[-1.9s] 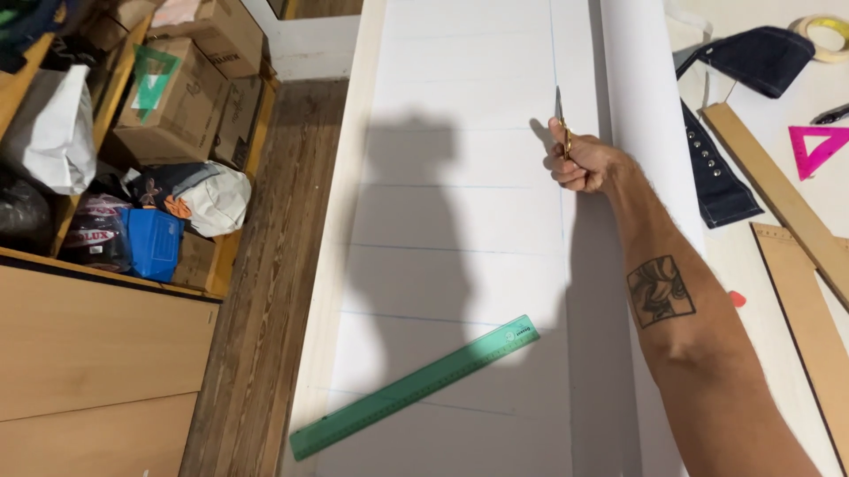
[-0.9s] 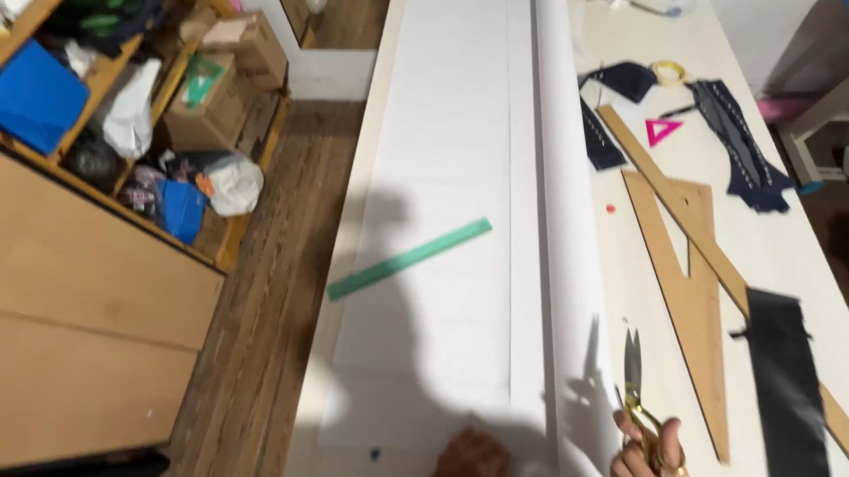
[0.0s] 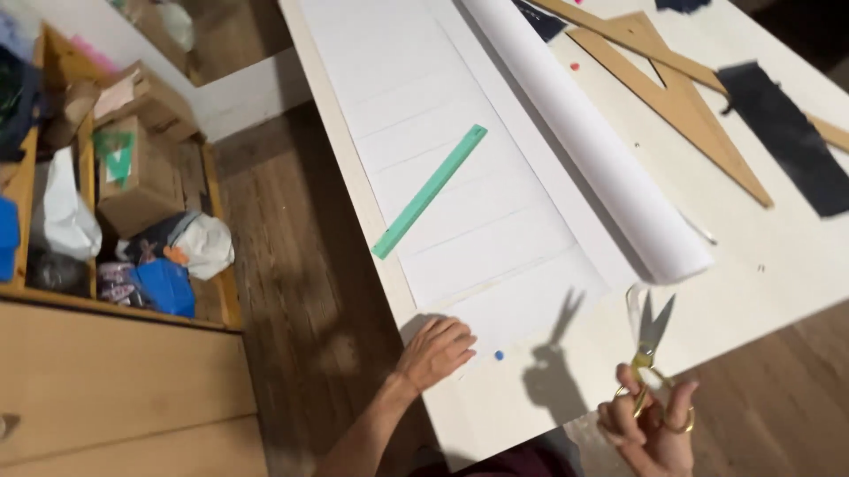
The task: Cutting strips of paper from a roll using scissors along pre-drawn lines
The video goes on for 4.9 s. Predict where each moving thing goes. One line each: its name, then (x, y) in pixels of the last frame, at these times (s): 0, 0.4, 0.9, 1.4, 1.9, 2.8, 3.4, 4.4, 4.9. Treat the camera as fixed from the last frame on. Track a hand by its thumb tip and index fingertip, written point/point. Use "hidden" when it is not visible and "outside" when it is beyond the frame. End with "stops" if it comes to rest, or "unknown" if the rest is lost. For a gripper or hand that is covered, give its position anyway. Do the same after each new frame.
gold-handled scissors: (645, 360) (572, 359) (515, 288) (497, 276) (514, 283) (552, 253) (550, 271) (546, 254) (545, 251)
left hand: (474, 351)/(476, 339) (472, 339)/(508, 304) (461, 302)/(508, 302) (465, 310)/(515, 295) (489, 305)/(534, 291) (497, 287)/(520, 281) (587, 250)/(593, 239) (584, 267)/(588, 268) (585, 265)/(589, 267)
right hand: (692, 381)/(628, 393) (594, 380)/(549, 389) (510, 284)/(483, 295) (496, 269)/(470, 285) (501, 275)/(483, 298) (538, 245)/(515, 276) (536, 262)/(526, 285) (538, 249)/(511, 268) (537, 246)/(513, 264)

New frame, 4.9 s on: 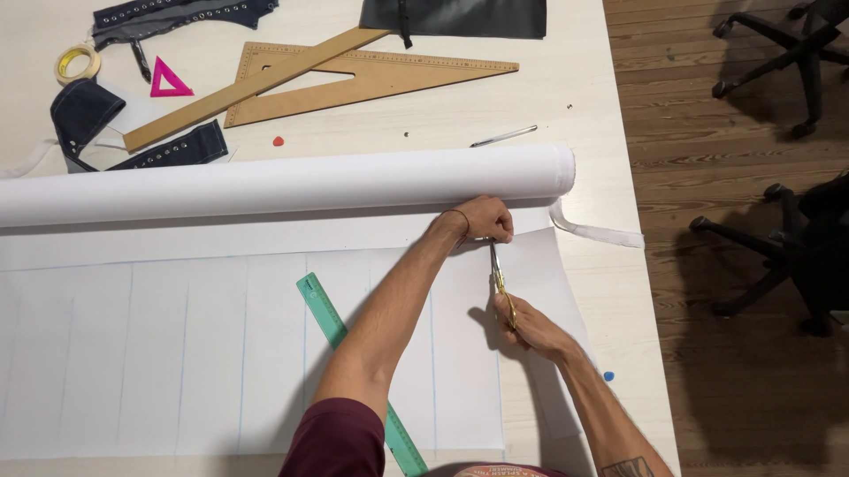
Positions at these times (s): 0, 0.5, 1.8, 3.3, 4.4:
gold-handled scissors: (499, 282) (522, 359) (626, 328) outside outside
left hand: (512, 241)/(512, 237) (508, 244)/(509, 245) (525, 276)/(522, 257) (418, 459)/(411, 468) (416, 462)/(415, 469)
right hand: (495, 291)/(496, 319) (514, 380)/(525, 391) (602, 352)/(625, 348) outside outside

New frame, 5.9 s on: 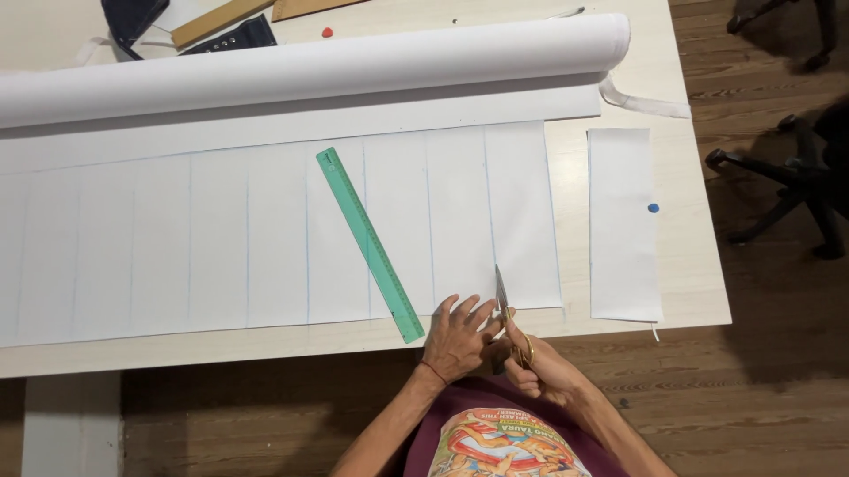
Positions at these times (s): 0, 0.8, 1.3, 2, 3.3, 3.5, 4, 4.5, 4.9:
gold-handled scissors: (508, 315) (501, 299) (500, 278) (495, 237) (488, 173) (488, 163) (487, 155) (517, 231) (546, 272)
left hand: (504, 339)/(501, 316) (488, 334)/(498, 313) (485, 338)/(489, 316) (506, 344)/(494, 320) stops
right hand: (505, 322)/(490, 347) (492, 314)/(487, 334) (491, 290)/(496, 313) (487, 247)/(497, 273) (480, 176)/(489, 205) (478, 167)/(490, 196) (479, 156)/(488, 188) (508, 251)/(510, 272) (528, 291)/(525, 306)

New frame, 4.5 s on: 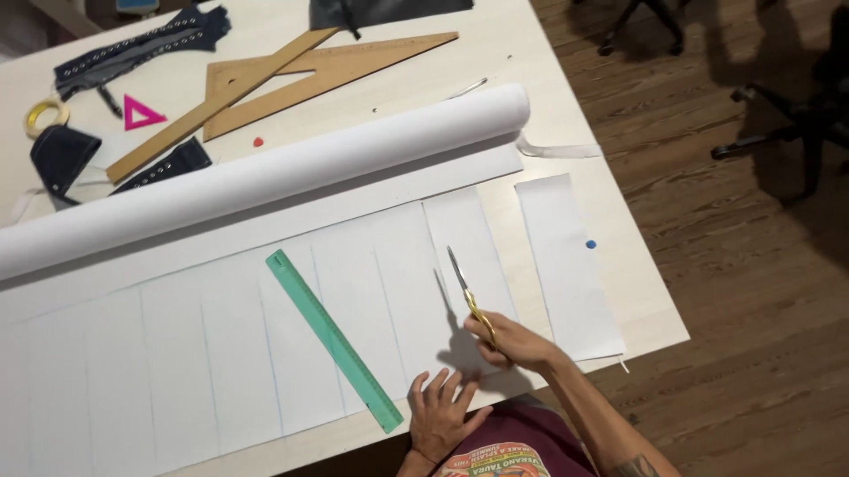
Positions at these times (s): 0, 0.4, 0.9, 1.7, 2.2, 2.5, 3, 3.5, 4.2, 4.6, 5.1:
gold-handled scissors: (471, 299) (507, 335) (511, 342) (569, 367) (586, 359) (582, 358) (571, 351) (557, 352) (544, 349) (574, 331) (598, 298)
left hand: (491, 406)/(471, 383) (491, 409)/(476, 372) (486, 404)/(478, 365) (493, 374)/(489, 342) (492, 373)/(490, 343) (493, 372)/(490, 344) (494, 372)/(491, 341) (495, 372)/(491, 341) (495, 372)/(492, 342) (496, 373)/(492, 343) (497, 364)/(500, 346)
right hand: (467, 321)/(473, 340) (493, 358)/(495, 372) (498, 374)/(507, 384) (547, 397)/(543, 399) (558, 388)/(553, 392) (552, 386)/(563, 401) (550, 381)/(550, 397) (535, 387)/(538, 396) (524, 388)/(527, 394) (551, 362)/(551, 369) (576, 320)/(579, 309)

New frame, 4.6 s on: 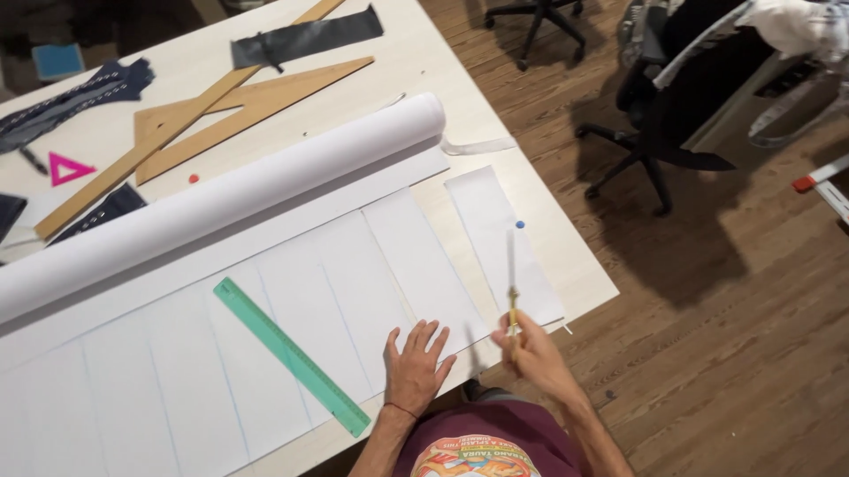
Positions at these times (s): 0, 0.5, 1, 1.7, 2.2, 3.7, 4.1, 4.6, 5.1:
gold-handled scissors: (512, 299) (531, 268) (535, 259) (524, 230) (523, 229) (502, 240) (500, 242) (506, 235) (525, 249)
white paper strip: (503, 249) (496, 241) (476, 255) (477, 257) (477, 257) hidden hidden hidden hidden
white paper strip: (422, 270) (423, 267) (426, 255) (478, 252) (478, 251) (473, 263) (473, 264) (475, 266) (471, 258)
left hand: (454, 357)/(446, 330) (453, 349)/(454, 331) (434, 325)/(441, 312) (500, 329)/(501, 317) (511, 333)/(504, 320) (424, 195)/(413, 189) (421, 198)/(419, 194) (415, 198)/(410, 192) (371, 272)/(363, 264)
right hand: (497, 332)/(498, 339) (515, 291)/(517, 282) (520, 280)/(517, 282) (516, 264)/(526, 256) (507, 262)/(526, 254) (501, 265)/(512, 247) (502, 266)/(511, 248) (490, 260)/(509, 247) (521, 264)/(511, 284)

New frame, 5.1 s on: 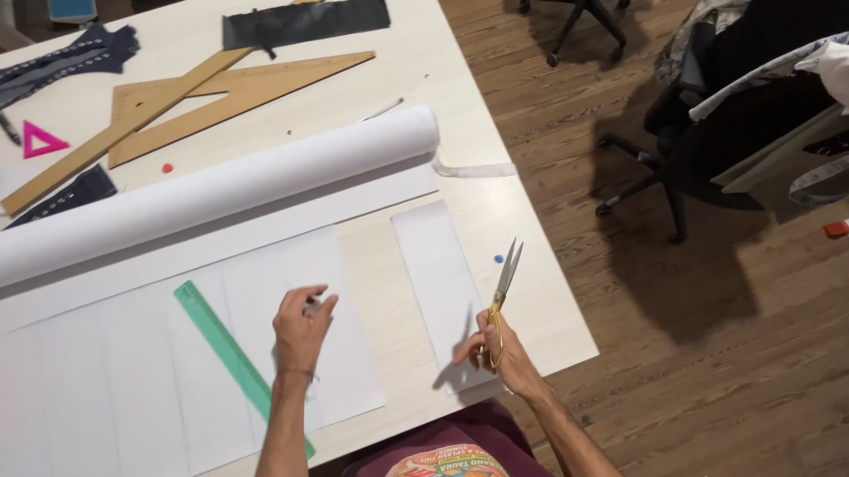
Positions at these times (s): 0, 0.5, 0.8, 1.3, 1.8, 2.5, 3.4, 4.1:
gold-handled scissors: (497, 303) (350, 416) outside (338, 466) (332, 475) (330, 471) (332, 470) (322, 462)
green plastic ruler: (241, 370) (231, 380) (208, 382) (200, 379) stops
long white paper sheet with blue lines: (119, 394) outside outside outside outside outside outside outside
left hand: (333, 300)/(327, 290) (290, 421)/(268, 389) (257, 427)/(241, 396) (303, 431)/(295, 436) (291, 434)/(295, 442) (291, 434)/(296, 439) stops
right hand: (488, 323)/(477, 336) (330, 441)/(343, 455) outside outside outside outside outside outside

